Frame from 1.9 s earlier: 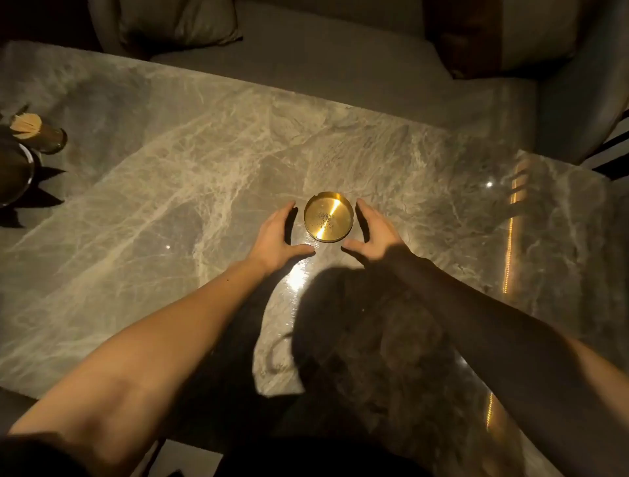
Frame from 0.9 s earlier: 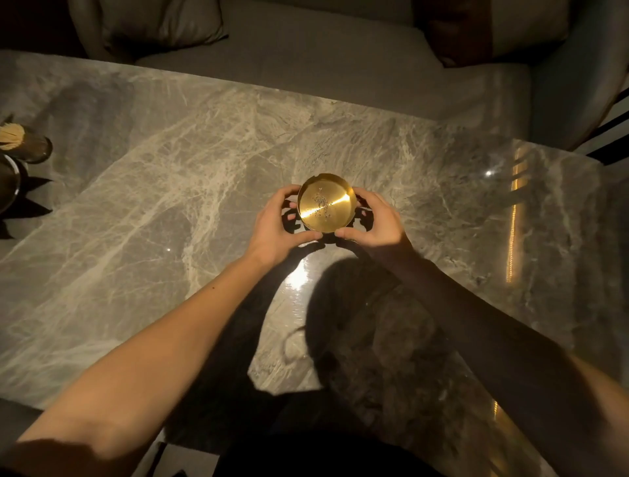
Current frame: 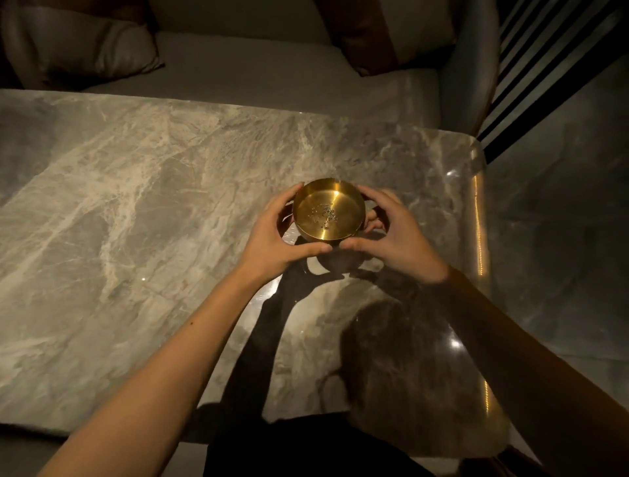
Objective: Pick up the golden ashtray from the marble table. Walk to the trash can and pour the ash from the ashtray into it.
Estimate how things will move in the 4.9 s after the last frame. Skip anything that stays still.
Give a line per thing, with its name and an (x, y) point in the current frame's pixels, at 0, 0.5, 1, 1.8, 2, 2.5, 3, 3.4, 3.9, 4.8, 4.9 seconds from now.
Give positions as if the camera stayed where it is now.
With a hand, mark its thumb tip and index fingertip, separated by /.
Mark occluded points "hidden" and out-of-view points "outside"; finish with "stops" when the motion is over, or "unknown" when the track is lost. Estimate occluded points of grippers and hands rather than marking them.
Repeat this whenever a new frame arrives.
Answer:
round golden ashtray: (329, 210) (344, 218) (321, 225) (481, 246) (499, 243) (524, 256) (578, 267) (558, 284) (506, 292) (469, 298) (465, 299)
left hand: (330, 253)/(307, 190) (334, 258)/(317, 203) (315, 261)/(303, 208) (483, 288)/(450, 233) (498, 284)/(466, 226) (523, 289)/(492, 236) (585, 297)/(545, 253) (571, 306)/(530, 274) (517, 305)/(494, 287) (474, 301)/(461, 296) (469, 300)/(455, 297)
right hand: (343, 246)/(355, 186) (368, 252)/(375, 199) (333, 253)/(349, 207) (505, 276)/(506, 226) (521, 275)/(526, 226) (539, 286)/(552, 248) (602, 291)/(598, 261) (575, 302)/(566, 279) (520, 304)/(512, 291) (480, 300)/(475, 300) (477, 300)/(472, 300)

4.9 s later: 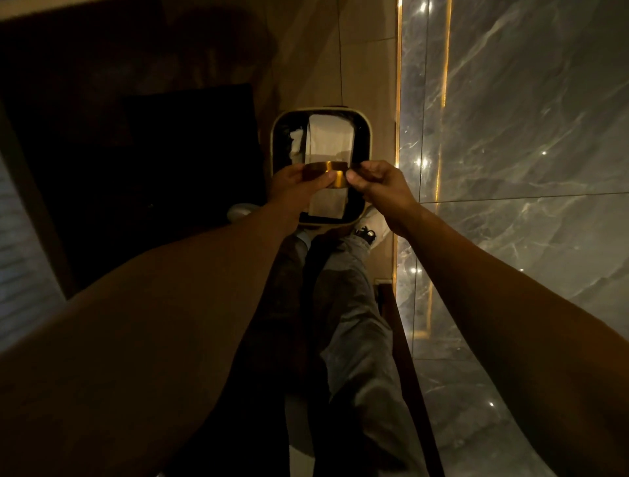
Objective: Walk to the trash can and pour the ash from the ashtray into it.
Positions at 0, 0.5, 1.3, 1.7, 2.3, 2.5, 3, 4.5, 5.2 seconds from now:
left hand: (334, 178)/(320, 172) (325, 171)/(315, 175) (310, 175)/(302, 165) (335, 196)/(305, 158) (334, 199)/(311, 140) (339, 199)/(311, 142) (340, 199)/(312, 146) (342, 196)/(316, 149) (342, 192)/(315, 137)
right hand: (348, 175)/(354, 171) (344, 178)/(344, 178) (344, 181)/(338, 172) (346, 177)/(339, 170) (348, 171)/(341, 162) (348, 168)/(341, 160) (341, 167)/(344, 137) (336, 179)/(327, 144) (348, 181)/(344, 143)

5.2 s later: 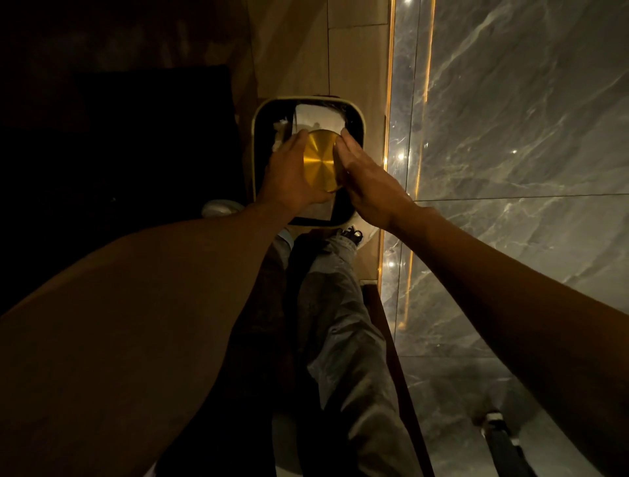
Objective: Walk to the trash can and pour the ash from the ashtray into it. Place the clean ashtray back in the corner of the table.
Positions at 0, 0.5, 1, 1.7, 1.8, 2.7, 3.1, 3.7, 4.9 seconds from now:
round golden ashtray: (322, 160) (333, 168) (349, 166) outside hidden hidden hidden hidden hidden
left hand: (334, 194)/(304, 130) (349, 184)/(312, 155) (328, 128)/(336, 147) unknown
right hand: (341, 182)/(338, 139) (361, 157)/(353, 148) (382, 147)/(369, 145) unknown

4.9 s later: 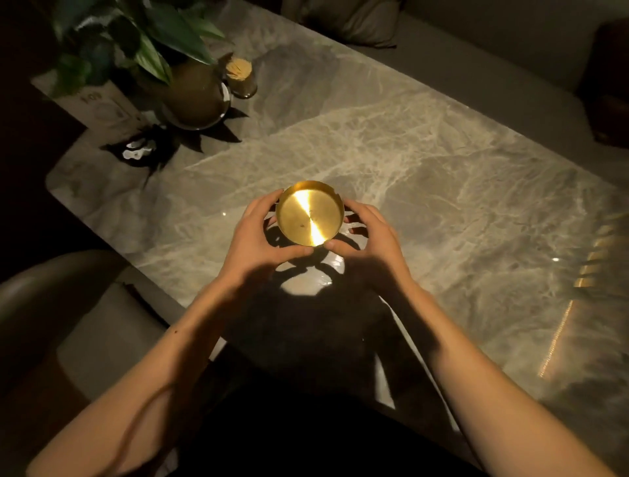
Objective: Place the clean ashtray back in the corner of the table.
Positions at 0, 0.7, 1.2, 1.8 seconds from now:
round golden ashtray: (310, 213) (131, 184) (102, 186) (104, 183)
left hand: (309, 250)/(282, 192) (137, 215)/(116, 175) (110, 210)/(85, 183) (118, 207)/(86, 181)
right hand: (318, 241)/(333, 198) (146, 206)/(156, 171) (124, 197)/(130, 175) (131, 194)/(138, 172)

